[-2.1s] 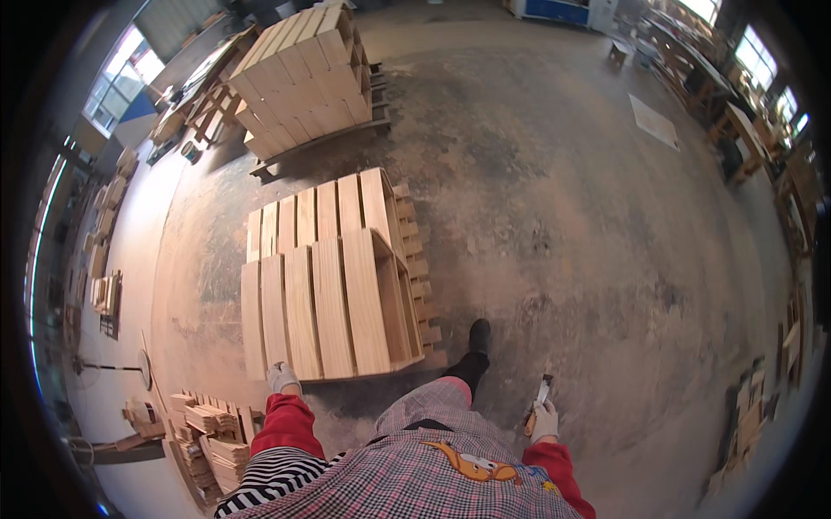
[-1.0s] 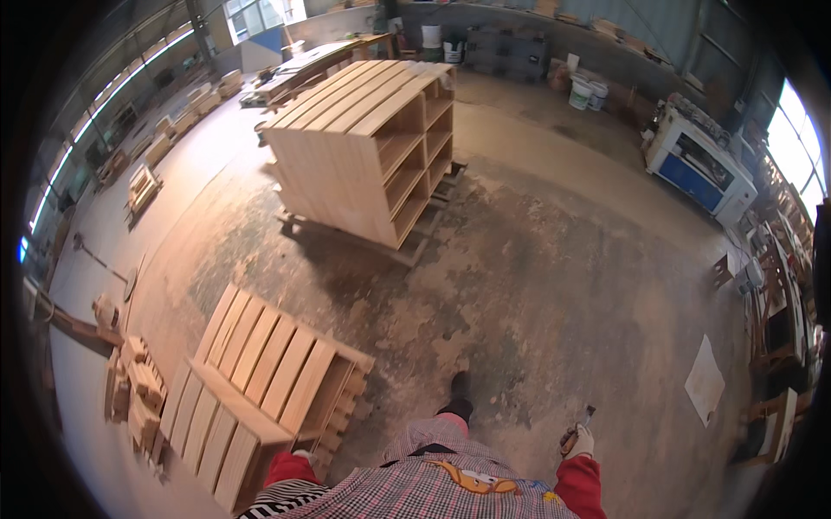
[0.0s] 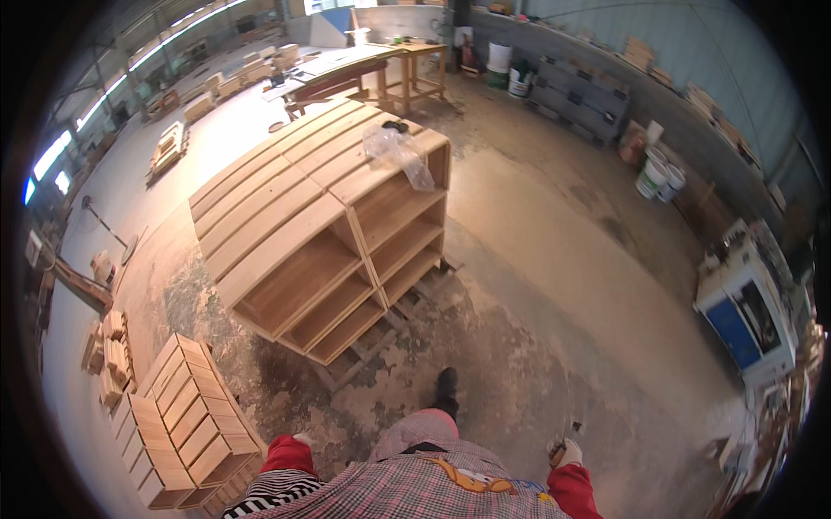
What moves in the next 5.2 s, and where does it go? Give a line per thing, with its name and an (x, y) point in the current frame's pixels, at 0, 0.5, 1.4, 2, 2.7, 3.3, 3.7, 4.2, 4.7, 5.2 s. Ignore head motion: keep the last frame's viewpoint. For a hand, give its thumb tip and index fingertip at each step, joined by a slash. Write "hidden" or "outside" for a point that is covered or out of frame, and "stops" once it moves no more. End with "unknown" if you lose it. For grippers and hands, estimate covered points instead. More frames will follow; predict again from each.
metal putty knife: (570, 437) (587, 321) (538, 163) (483, 115) (385, 115) (312, 149) (262, 200) (261, 187) (284, 112) (307, 41)
rectangular wooden box frame: hidden hidden hidden hidden (259, 207) (259, 207) (252, 212) (252, 197) (303, 112) (320, 59)
left hand: (319, 450)/(320, 447) (474, 240)/(473, 238) (469, 152)/(467, 156) (431, 124)/(428, 128) (321, 115)/(314, 117) (297, 134)/(290, 135) (299, 133)/(292, 135) (297, 132)/(291, 135) (296, 133)/(291, 136) (328, 71)/(319, 70)
right hand: (567, 439)/(564, 443) (585, 320)/(586, 323) (536, 162)/(538, 165) (480, 116)/(482, 116) (387, 116)/(388, 117) (314, 150)/(316, 150) (269, 199)/(269, 202) (267, 186)/(265, 189) (290, 113)/(289, 115) (311, 45)/(304, 49)

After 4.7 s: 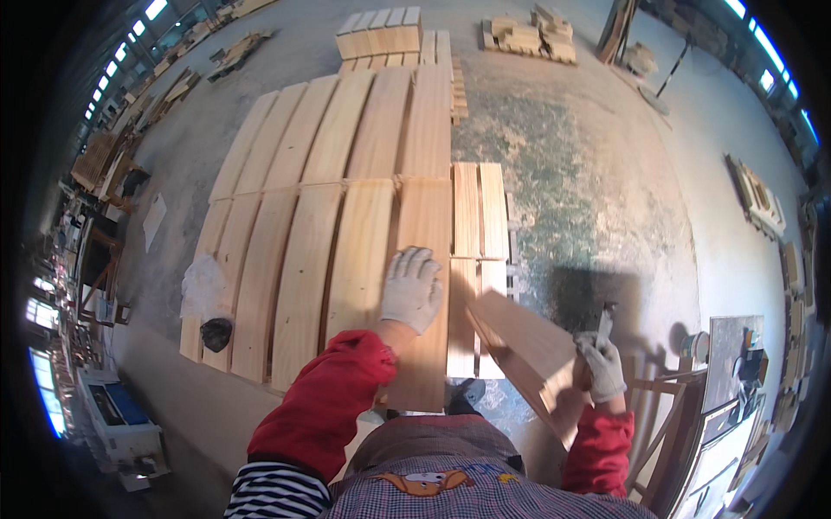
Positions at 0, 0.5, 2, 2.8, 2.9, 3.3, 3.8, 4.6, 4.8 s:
metal putty knife: (602, 332) outside (560, 326) (531, 277) (532, 285) (518, 320) (512, 334) (561, 309) (562, 329)
rectangular wooden box frame: (532, 363) outside (281, 335) (298, 272) (296, 274) (259, 280) (289, 276) (264, 278) (267, 274)
left hand: (436, 282)/(436, 267) (462, 496)/(484, 479) (213, 414)/(200, 375) (233, 347)/(216, 323) (230, 337)/(215, 313) (186, 312)/(152, 295) (248, 256)/(235, 219) (248, 238)/(248, 217) (244, 234)/(247, 212)
right hand: (584, 345)/(580, 338) outside/(688, 510) (516, 319)/(528, 289) (501, 286)/(502, 264) (501, 287)/(503, 269) (485, 312)/(479, 308) (477, 326)/(486, 304) (538, 324)/(549, 301) (542, 337)/(560, 306)

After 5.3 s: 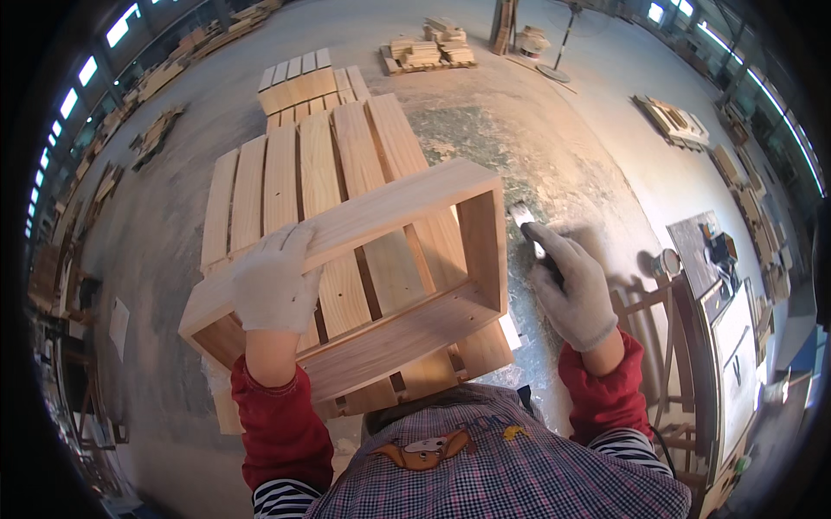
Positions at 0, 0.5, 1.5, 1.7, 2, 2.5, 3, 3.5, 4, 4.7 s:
metal putty knife: (530, 230) (514, 214) (514, 209) (511, 208) (515, 206) (509, 215) (512, 204) (510, 233) (514, 317) (507, 318)
rectangular wooden box frame: (357, 279) (360, 273) (362, 270) (362, 270) (362, 269) (362, 269) (364, 270) (366, 275) (372, 281) (374, 279)
left hand: (313, 262)/(304, 231) (307, 267)/(301, 231) (307, 266)/(302, 230) (307, 265)/(301, 231) (306, 264)/(302, 232) (305, 263)/(301, 231) (304, 263)/(300, 230) (303, 254)/(297, 228) (300, 241)/(293, 217) (299, 244)/(290, 220)
right hand: (546, 268)/(535, 227) (533, 249)/(520, 212) (532, 245)/(520, 211) (531, 245)/(518, 210) (532, 243)/(517, 208) (532, 242)/(516, 210) (540, 231)/(521, 203) (532, 257)/(512, 233) (524, 338)/(517, 311) (517, 339)/(512, 315)

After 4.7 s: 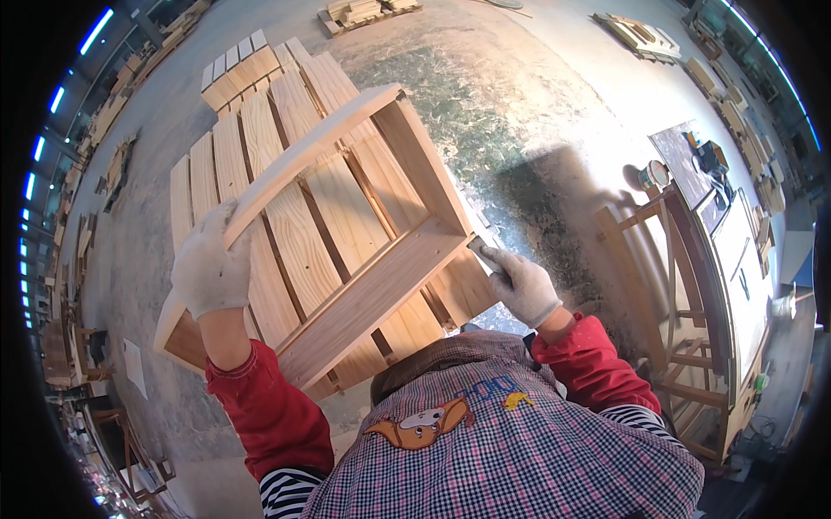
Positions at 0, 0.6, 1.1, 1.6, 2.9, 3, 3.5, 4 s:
metal putty knife: (486, 254) (483, 252) (493, 249) (499, 250) (241, 406) (222, 403) (207, 401) (210, 400)
rectangular wooden box frame: (327, 241) (326, 242) (328, 245) (296, 256) (264, 342) (259, 340) (255, 337) (252, 338)
left hand: (242, 226)/(228, 205) (239, 229)/(229, 208) (241, 232)/(228, 212) (252, 242)/(237, 218) (209, 307)/(224, 258) (211, 305)/(224, 258) (210, 304)/(226, 252) (211, 313)/(226, 257)
right hand: (500, 276)/(490, 251) (499, 274)/(489, 250) (508, 267)/(494, 246) (512, 264)/(499, 240) (270, 435)/(242, 406) (253, 432)/(222, 405) (231, 430)/(206, 403) (233, 430)/(212, 403)

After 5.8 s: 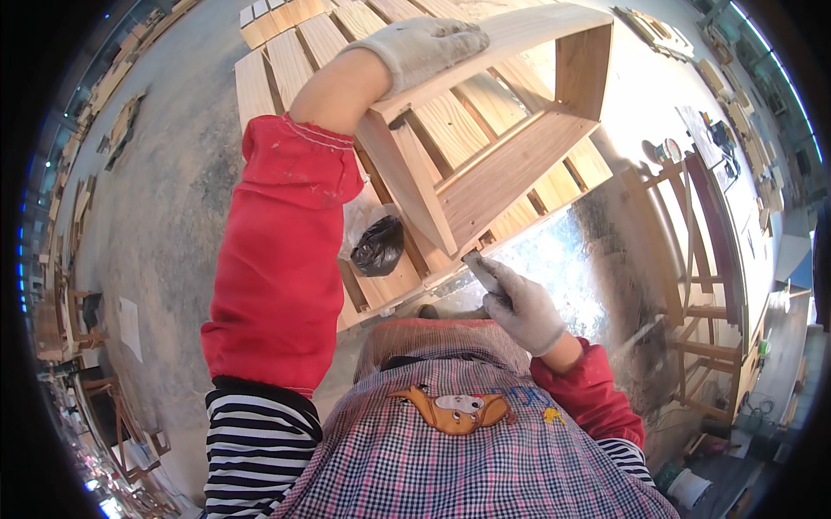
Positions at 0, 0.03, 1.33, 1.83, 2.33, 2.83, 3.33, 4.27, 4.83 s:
metal putty knife: (483, 272) (477, 278) (461, 274) (465, 280) (468, 268) (510, 284) (572, 303) (578, 296) (639, 260)
rectangular wooden box frame: (480, 127) (478, 127) (480, 123) (483, 122) (483, 121) (544, 131) (530, 130) (517, 131) (582, 60)
left hand: (482, 42)/(469, 37) (482, 42)/(470, 38) (480, 40)/(473, 40) (481, 39)/(474, 39) (477, 45)/(466, 38) (509, 72)/(496, 53) (379, 184)/(378, 151) (555, 296)/(542, 273) (610, 125)/(587, 106)
right hand: (488, 301)/(483, 265) (486, 302)/(482, 266) (474, 298)/(469, 266) (475, 301)/(469, 270) (487, 290)/(475, 260) (516, 305)/(510, 274) (574, 322)/(572, 296) (578, 315)/(575, 293) (637, 302)/(644, 254)

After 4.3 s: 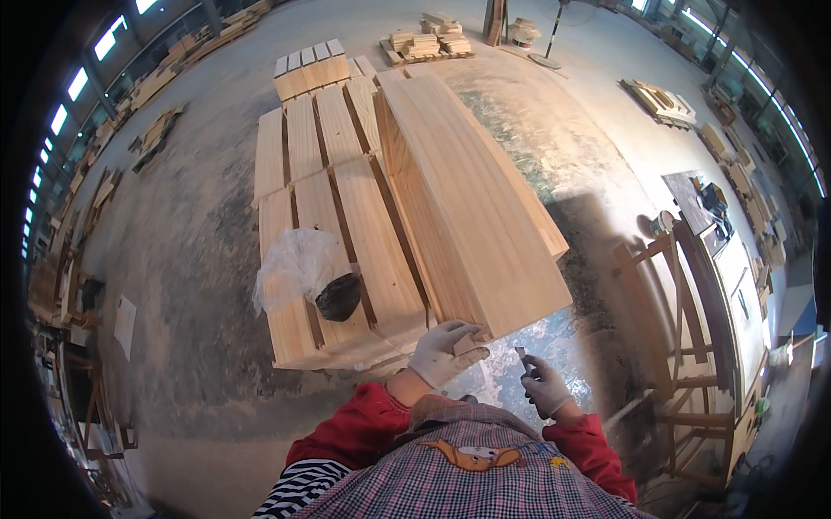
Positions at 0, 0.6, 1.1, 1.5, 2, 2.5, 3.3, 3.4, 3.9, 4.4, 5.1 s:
metal putty knife: (527, 363) (540, 318) (450, 302) (443, 301) (444, 297) (446, 304) (465, 306) (458, 305) (450, 297) (474, 300) (466, 293)
rectangular wooden box frame: (461, 208) (463, 144) (448, 140) stops
left hand: (484, 355)/(478, 335) (477, 195)/(478, 182) (460, 166)/(464, 152) (461, 170)/(462, 156) (462, 169)/(462, 156) (457, 167)/(456, 150) (456, 165)/(453, 149) (458, 166)/(454, 150) (459, 168)/(457, 152) (456, 169)/(449, 149) (448, 171)/(444, 154)
right hand: (524, 380)/(525, 360) (538, 358)/(545, 312) (464, 351)/(459, 300) (455, 348)/(451, 298) (457, 347)/(451, 298) (458, 352)/(454, 299) (474, 350)/(472, 300) (469, 351)/(465, 300) (463, 347)/(458, 297) (484, 349)/(484, 297) (477, 344)/(476, 292)

